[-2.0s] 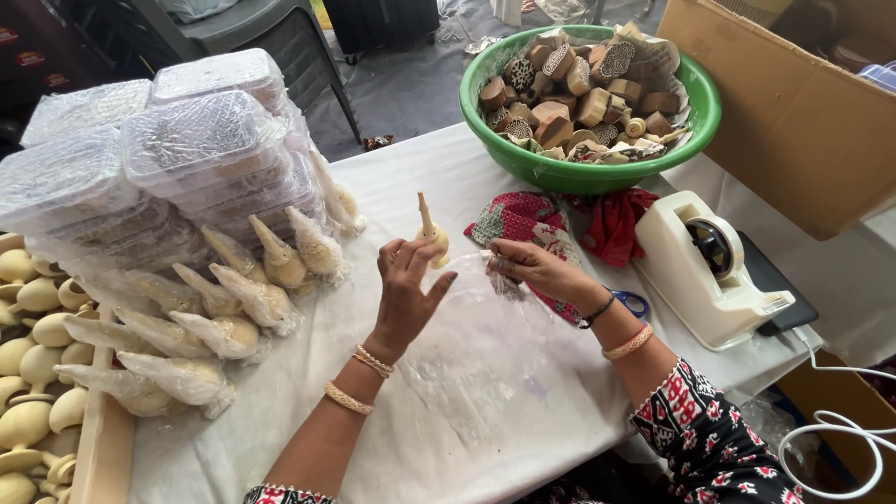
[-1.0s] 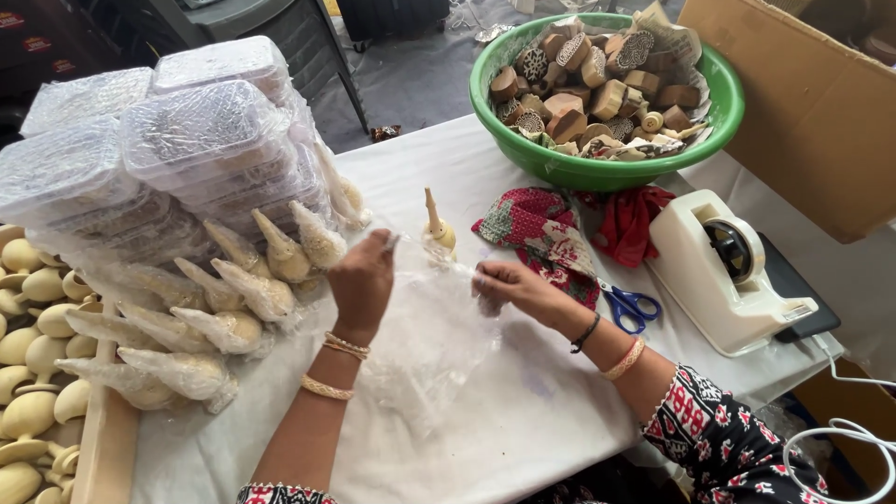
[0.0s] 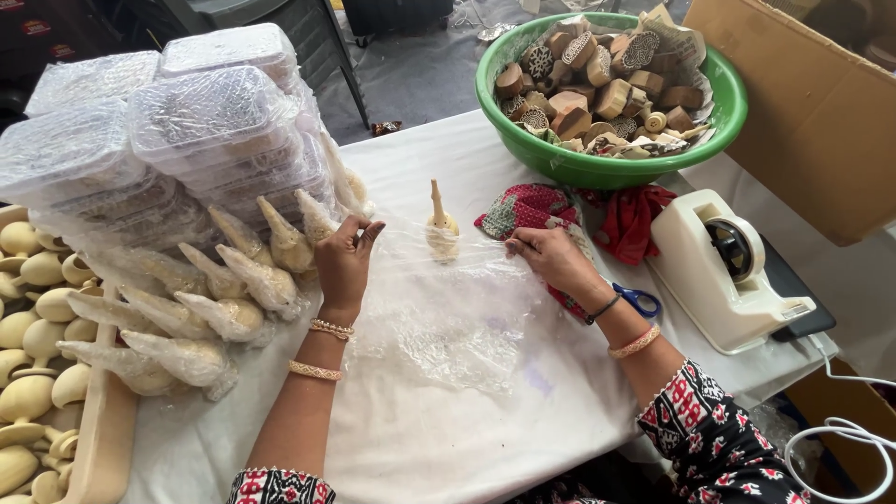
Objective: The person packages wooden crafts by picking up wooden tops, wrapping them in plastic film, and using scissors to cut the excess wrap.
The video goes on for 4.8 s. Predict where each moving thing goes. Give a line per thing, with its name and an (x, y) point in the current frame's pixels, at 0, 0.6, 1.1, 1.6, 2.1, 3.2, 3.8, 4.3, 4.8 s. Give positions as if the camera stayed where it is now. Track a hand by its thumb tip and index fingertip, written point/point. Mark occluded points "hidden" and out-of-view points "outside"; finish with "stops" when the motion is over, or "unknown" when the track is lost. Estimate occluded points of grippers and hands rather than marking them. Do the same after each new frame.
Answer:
pale wooden top with long spire: (441, 228) (441, 228) (441, 228) (458, 206) (470, 206) stops
clear plastic film sheet: (445, 311) (476, 306) (483, 316) (475, 308) (480, 299) (485, 244) (466, 253) (466, 256) (476, 301)
left hand: (382, 223)/(372, 229) (463, 277)/(447, 285) (465, 302)/(463, 288) (460, 300)/(450, 268) (458, 280)/(459, 279) (468, 266)/(441, 205) (431, 230)/(426, 224) (403, 220)/(408, 219) (436, 244)/(435, 235)
right hand: (507, 243)/(511, 254) (519, 241)/(536, 249) (486, 224)/(490, 201) (456, 218)/(451, 196) (461, 216)/(459, 193) (466, 207)/(464, 174) (469, 193)/(475, 173) (477, 202)/(476, 200) (450, 247)/(451, 235)

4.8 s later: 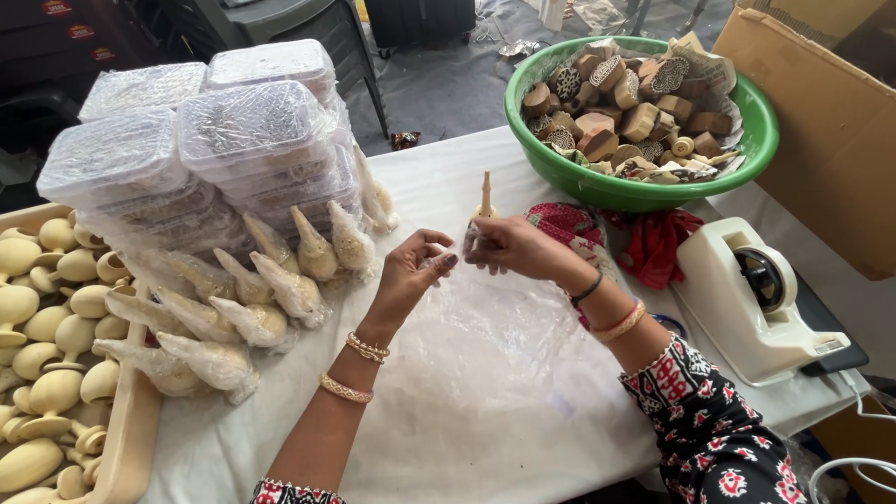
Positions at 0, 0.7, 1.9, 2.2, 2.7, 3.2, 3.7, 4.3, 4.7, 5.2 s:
clear plastic film sheet: (490, 315) (500, 301) (482, 304) (485, 313) (482, 310) (489, 305) (474, 332) (470, 319) (467, 325) (468, 334)
left hand: (452, 257)/(452, 248) (434, 244)/(435, 242) (424, 239)/(423, 249) (454, 288)/(457, 270) (446, 271)/(444, 258) (447, 270)/(445, 255) (455, 287)/(456, 278) (441, 274)/(445, 268) (437, 272)/(441, 267) (437, 282)/(448, 271)
right hand: (467, 261)/(467, 249) (480, 243)/(499, 241) (508, 283)/(501, 277) (506, 270)/(495, 259) (510, 280)/(496, 265) (518, 279)/(497, 258) (498, 293)/(481, 274) (494, 279)/(492, 260) (489, 280)/(490, 264) (490, 292)/(476, 276)

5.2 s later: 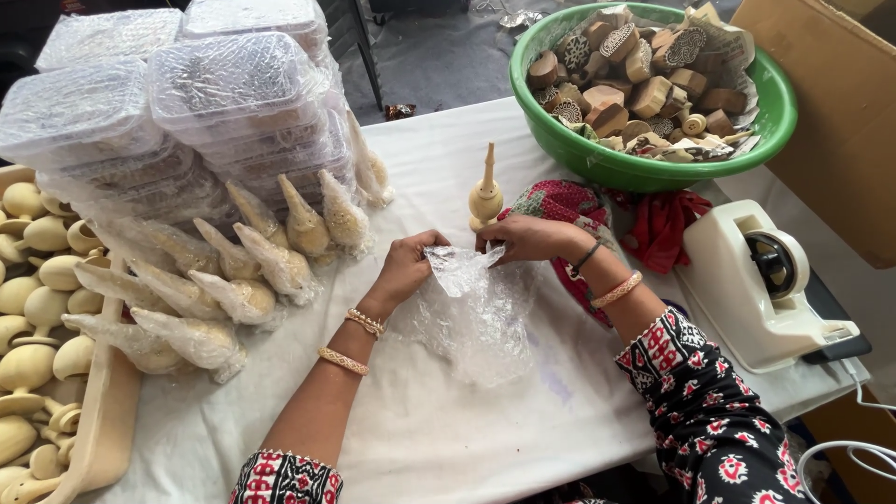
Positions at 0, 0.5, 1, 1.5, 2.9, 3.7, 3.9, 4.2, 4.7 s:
pale wooden top with long spire: (486, 195) (486, 195) (486, 195) (508, 166) (463, 228) (463, 223) (466, 221) (461, 227) (466, 233)
clear plastic film sheet: (469, 311) (463, 300) (465, 295) (463, 289) (452, 266) (456, 263) (468, 271) (455, 264) (440, 262)
left hand: (439, 257)/(451, 247) (438, 241)/(439, 239) (416, 233)/(417, 235) (408, 242)/(406, 237) (401, 232)/(393, 203) (510, 323)/(495, 303) (425, 253)/(425, 248) (410, 242)/(410, 221) (411, 241)/(408, 221)
right hand: (492, 269)/(479, 252) (487, 269)/(480, 250) (505, 191)/(525, 194) (492, 190)/(496, 159) (457, 257)/(445, 214) (455, 248)/(448, 209) (462, 243)/(448, 200) (453, 256)/(439, 217) (463, 264)/(444, 224)

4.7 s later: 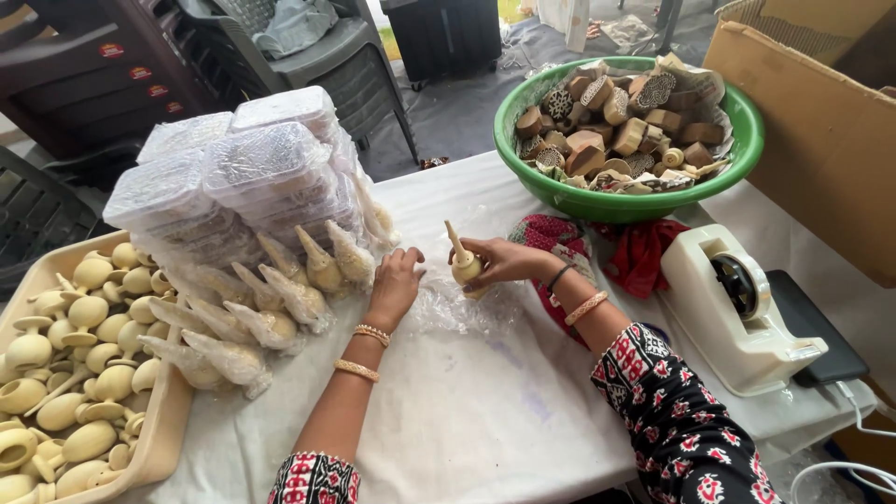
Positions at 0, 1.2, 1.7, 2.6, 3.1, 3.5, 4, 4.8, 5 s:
pale wooden top with long spire: (465, 265) (463, 262) (464, 260) (456, 262) (451, 262) (446, 266) (440, 268) (442, 263) (446, 262)
clear plastic film sheet: (451, 294) (469, 279) (474, 278) (459, 271) (454, 278) (449, 282) (445, 288) (446, 287) (448, 281)
left hand: (424, 276)/(422, 258) (455, 243)/(459, 228) (455, 236)/(457, 222) (451, 223)/(439, 205) (450, 230)/(439, 228) (443, 228)/(430, 236) (445, 228)/(426, 234) (439, 224)/(416, 235) (443, 225)/(419, 236)
right hand: (465, 293)/(449, 259) (457, 288)/(459, 258) (457, 286)/(451, 244) (468, 281)/(467, 251) (452, 242)/(453, 215) (447, 249)/(455, 236) (444, 269)/(447, 255) (438, 284)/(470, 286) (446, 250)/(452, 229)

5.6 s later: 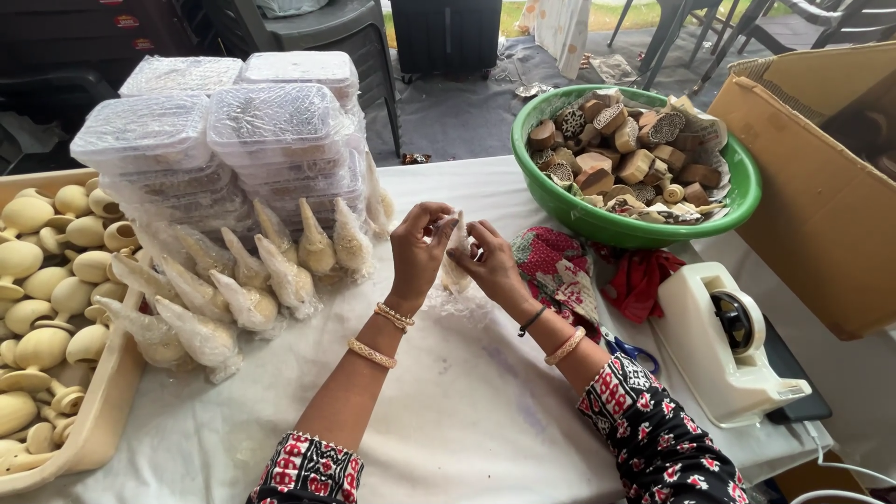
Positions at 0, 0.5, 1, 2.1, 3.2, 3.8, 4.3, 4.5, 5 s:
pale wooden top with long spire: (456, 260) (457, 262) (457, 261) (460, 260) (467, 255) (513, 220) (493, 239) (495, 244) (502, 242)
clear plastic film sheet: (456, 281) (458, 284) (458, 283) (466, 273) (455, 269) (470, 283) (458, 307) (457, 307) (463, 304)
left hand: (456, 218)/(450, 210) (455, 228)/(454, 227) (455, 217)/(450, 212) (448, 219)/(451, 214) (426, 235)/(451, 189) (425, 279)/(414, 232) (406, 319)/(389, 277) (406, 320)/(388, 278) (417, 317)/(391, 273)
right hand: (447, 253)/(460, 241) (452, 254)/(461, 232) (448, 253)/(461, 239) (490, 219)/(490, 200) (457, 254)/(465, 238) (509, 209)/(515, 196) (489, 230)/(494, 219) (486, 240)/(493, 227) (603, 295)/(616, 298)

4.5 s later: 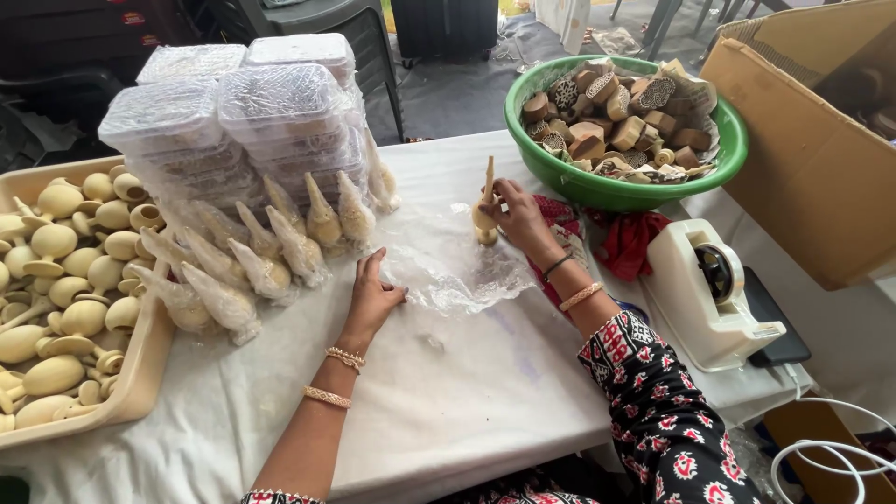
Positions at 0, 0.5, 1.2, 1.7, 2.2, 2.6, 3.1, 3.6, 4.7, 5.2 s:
clear plastic film sheet: (452, 273) (458, 269) (465, 270) (461, 274) (462, 275) (462, 275) (467, 277) (471, 281) (463, 273) (455, 269)
blue-handled scissors: (618, 303) (618, 303) (607, 322) (532, 388) (466, 369) (463, 365) (457, 350) (455, 337) (447, 322) (441, 322)
left hand: (404, 286)/(385, 247) (414, 283)/(388, 242) (418, 289)/(401, 243) (433, 308)/(425, 258) (437, 332)/(423, 263) (437, 332)/(420, 265) (443, 336)/(424, 266) (448, 338)/(424, 265) (450, 330)/(404, 257) (416, 291)/(412, 268)
right hand: (478, 207)/(484, 194) (591, 254)/(604, 257) (619, 350)/(619, 316) (554, 413)/(526, 389) (482, 387)/(467, 386) (477, 386)/(461, 376) (469, 369)/(456, 367) (466, 349)/(461, 359) (456, 338)/(453, 336) (450, 343)/(446, 336)

